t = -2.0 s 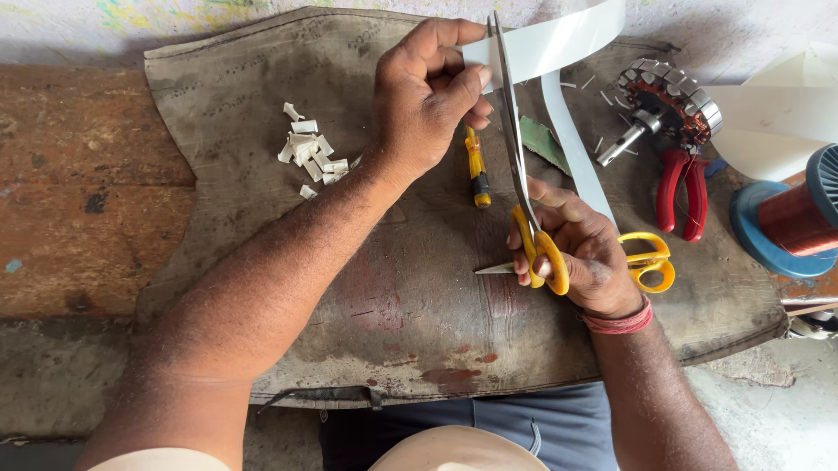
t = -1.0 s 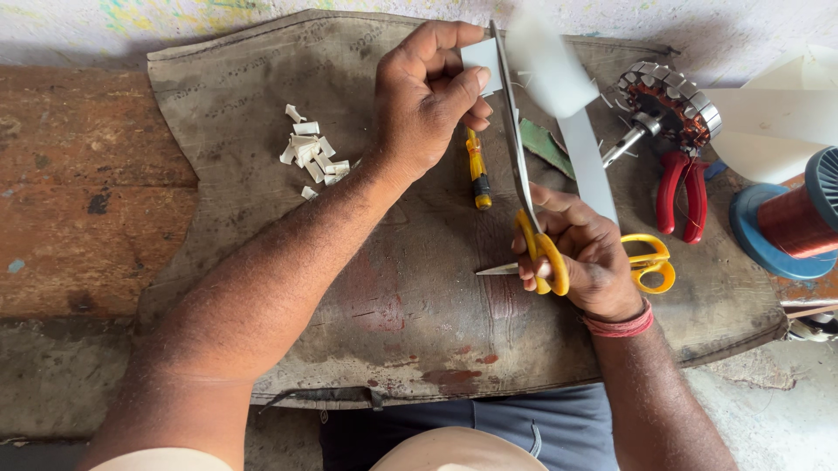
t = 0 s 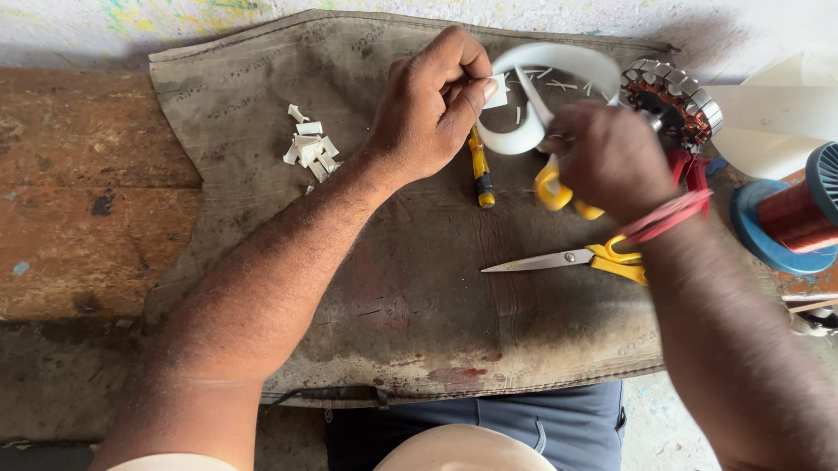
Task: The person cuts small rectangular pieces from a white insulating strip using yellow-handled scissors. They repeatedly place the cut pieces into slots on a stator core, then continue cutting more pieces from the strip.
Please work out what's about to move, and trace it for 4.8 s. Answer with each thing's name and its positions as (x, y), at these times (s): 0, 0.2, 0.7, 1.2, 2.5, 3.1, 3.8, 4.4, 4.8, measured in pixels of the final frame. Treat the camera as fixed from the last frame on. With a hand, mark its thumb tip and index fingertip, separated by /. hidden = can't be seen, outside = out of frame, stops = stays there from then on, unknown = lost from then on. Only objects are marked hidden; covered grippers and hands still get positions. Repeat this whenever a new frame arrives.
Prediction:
yellow-handled scissors: (553, 141) (578, 157) stops
yellow-handled scissors: (587, 256) (587, 256) (587, 256) (587, 256) (587, 256) (587, 256) (619, 273) (631, 268) (597, 232)
small white rectangular insulation piece: (495, 92) (495, 93) (485, 184) (483, 183) (484, 187) (482, 185) (487, 184) stops
yellow and black screwdriver: (478, 157) (478, 152) (516, 118) (508, 107) stops
left hand: (491, 81)/(479, 81) (491, 81)/(480, 82) (480, 171)/(482, 174) (474, 172)/(475, 163) (469, 171)/(474, 165) (466, 170)/(469, 175) (482, 187)/(477, 179) (481, 171)/(464, 162) (477, 170)/(462, 162)
right hand: (551, 143)/(555, 140) (465, 203)/(471, 176) (525, 144)/(548, 135) (498, 173)/(500, 154) (495, 184)/(496, 179) (499, 186)/(493, 180) (546, 276)/(538, 255) (547, 248)/(539, 229) (496, 184)/(517, 177)

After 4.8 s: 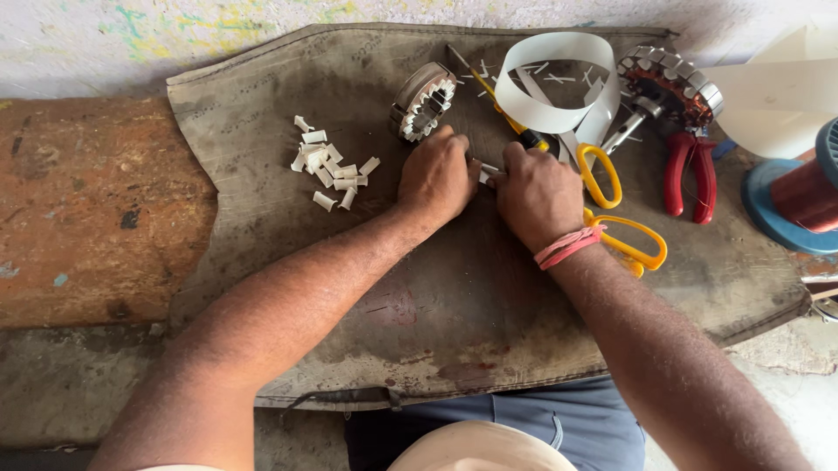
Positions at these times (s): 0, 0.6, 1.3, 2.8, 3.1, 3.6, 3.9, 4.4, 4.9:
yellow-handled scissors: (576, 213) (576, 199) (573, 196) (582, 186) (579, 186) (583, 202) stops
small white rectangular insulation piece: (487, 173) (484, 171) (480, 167) (483, 168) (481, 168) (486, 167) (485, 169) (484, 168) (417, 70)
left hand: (475, 164)/(461, 158) (465, 201)/(458, 192) (463, 198)/(452, 190) (458, 182)/(469, 142) (459, 182)/(488, 120) (459, 186)/(480, 133) (458, 187)/(477, 144) (470, 179)/(487, 145) (404, 80)/(415, 71)
right hand: (494, 177)/(514, 169) (494, 169)/(506, 165) (496, 166)/(502, 162) (510, 176)/(494, 163) (503, 184)/(484, 164) (506, 200)/(490, 182) (508, 208)/(495, 193) (503, 205)/(509, 195) (506, 194)/(513, 196)

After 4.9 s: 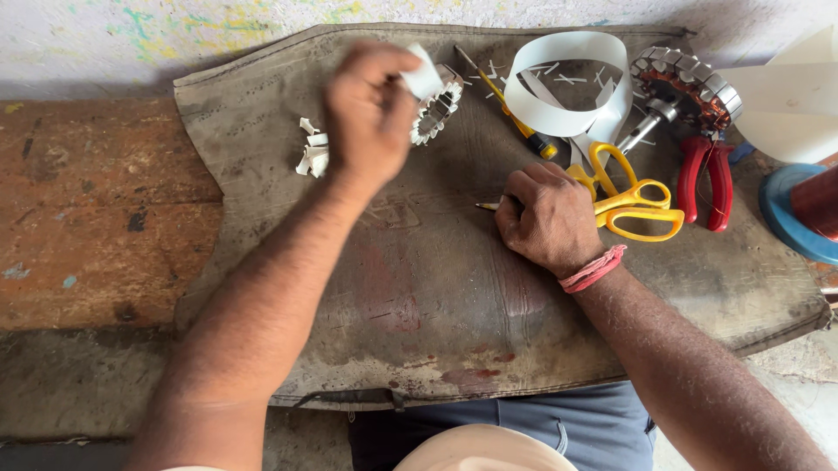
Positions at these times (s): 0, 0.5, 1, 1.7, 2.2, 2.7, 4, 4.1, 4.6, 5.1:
yellow-handled scissors: (589, 209) (587, 208) (587, 208) (587, 208) (587, 208) (587, 208) (587, 208) (587, 208) (587, 224) (585, 250)
small white rectangular insulation piece: (420, 72) (403, 85) (410, 99) (411, 107) (411, 106) (411, 106) (412, 90) (422, 90) (489, 158) (482, 155)
left hand: (408, 82)/(419, 73) (395, 76)/(395, 65) (404, 85)/(398, 88) (406, 90)/(398, 97) (406, 89)/(398, 96) (406, 89)/(399, 96) (405, 72)/(399, 79) (413, 74)/(405, 80) (483, 154)/(500, 140) (486, 152)/(487, 145)
right hand: (511, 198)/(518, 201) (509, 195)/(516, 196) (509, 195)/(516, 197) (508, 195)/(515, 194) (507, 195)/(515, 195) (507, 197)/(514, 196) (524, 179)/(532, 179) (550, 169)/(559, 162) (633, 238)/(623, 200) (630, 297)/(615, 258)

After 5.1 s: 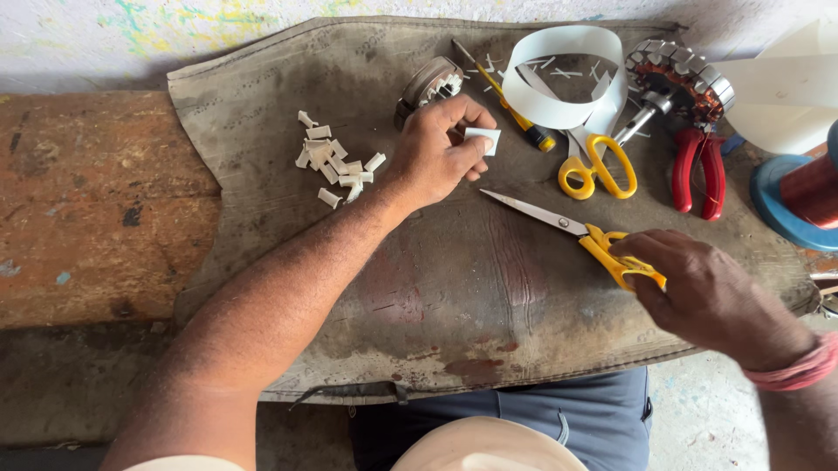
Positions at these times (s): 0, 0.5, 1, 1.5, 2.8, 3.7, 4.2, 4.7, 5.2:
yellow-handled scissors: (585, 233) (664, 142) (520, 134) (518, 139) (522, 140) (533, 137) (540, 134) (544, 130) (546, 126)
small white rectangular insulation piece: (482, 141) (483, 28) (490, 36) (489, 39) (493, 41) (507, 57) (522, 69) (526, 74) (531, 81)
left hand: (485, 138)/(487, 130) (489, 29)/(490, 16) (496, 30)/(497, 18) (499, 33)/(499, 18) (501, 39)/(501, 26) (515, 59)/(515, 41) (529, 70)/(528, 55) (537, 77)/(536, 63) (539, 80)/(537, 70)
right hand: (629, 277)/(614, 240) (666, 231)/(683, 166) (542, 221)/(527, 138) (520, 232)/(526, 145) (525, 235)/(530, 146) (536, 230)/(538, 142) (541, 224)/(546, 134) (544, 221)/(551, 136) (549, 219)/(552, 134)

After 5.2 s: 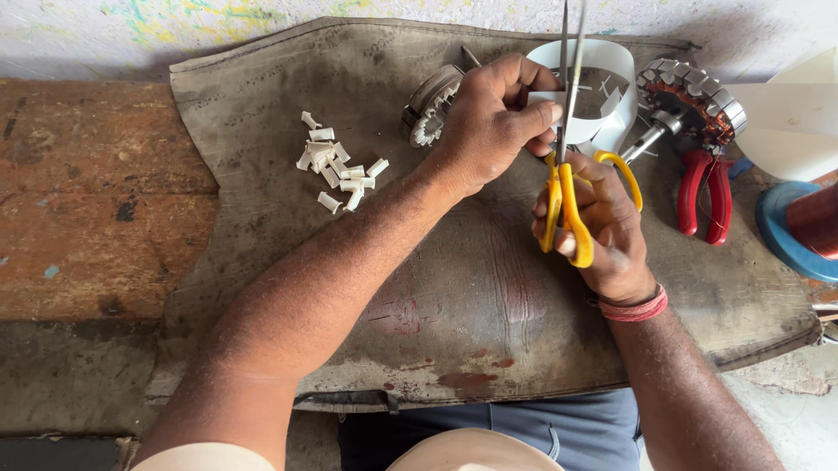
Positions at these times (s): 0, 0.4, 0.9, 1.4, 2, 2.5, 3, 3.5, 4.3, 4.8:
yellow-handled scissors: (562, 152) (565, 144) (550, 145) (548, 143) (549, 145) (548, 144) (575, 181) (612, 195) stops
small white rectangular insulation piece: (546, 105) (546, 117) (429, 73) (424, 104) (427, 103) (425, 103) (500, 162) (497, 190) (498, 182) (498, 189)
left hand: (555, 104)/(553, 94) (555, 113)/(555, 99) (420, 57)/(434, 40) (417, 88)/(415, 87) (417, 88)/(415, 87) (417, 86)/(414, 85) (491, 157)/(484, 156) (517, 204)/(510, 200) (493, 177)/(498, 137) (495, 178)/(498, 149)
right hand: (559, 244)/(564, 158) (554, 234)/(572, 155) (535, 223)/(556, 158) (538, 222)/(557, 159) (536, 222)/(555, 159) (536, 223)/(554, 161) (566, 257)/(587, 200) (634, 251)/(642, 240) (513, 188)/(509, 168) (506, 178)/(499, 168)

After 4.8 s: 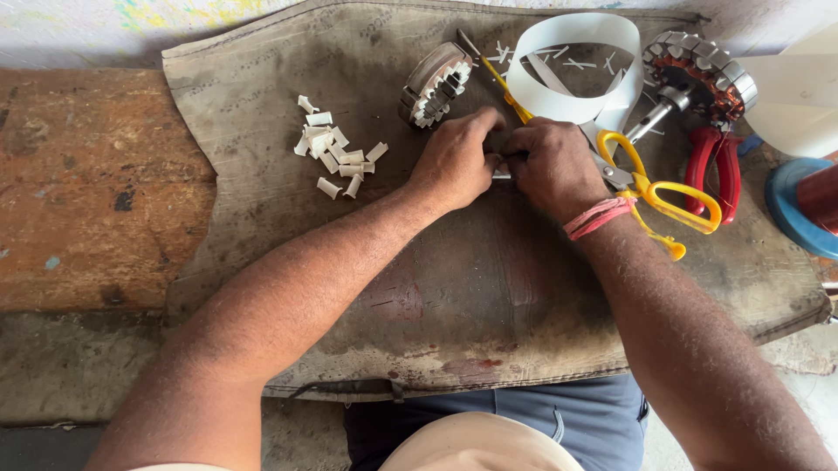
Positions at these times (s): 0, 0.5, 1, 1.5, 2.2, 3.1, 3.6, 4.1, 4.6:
yellow-handled scissors: (621, 181) (621, 181) (621, 181) (621, 181) (619, 152) (601, 196) (601, 199) (606, 197) (597, 196)
small white rectangular insulation piece: (501, 170) (501, 168) (499, 171) (499, 166) (510, 159) (510, 158) stops
left hand: (498, 159)/(501, 128) (483, 161)/(486, 154) (482, 163)/(491, 156) (471, 167)/(482, 166) (516, 175)/(492, 161) (512, 179)/(485, 171) (509, 173)/(487, 162) (500, 164)/(486, 144) (478, 168)/(504, 120)
right hand: (510, 158)/(502, 149) (510, 162)/(508, 154) (514, 167)/(508, 159) (530, 183)/(513, 170) (631, 158)/(626, 125) (520, 165)/(545, 161) (522, 160)/(544, 157) (540, 165)/(524, 154) (532, 180)/(512, 154)

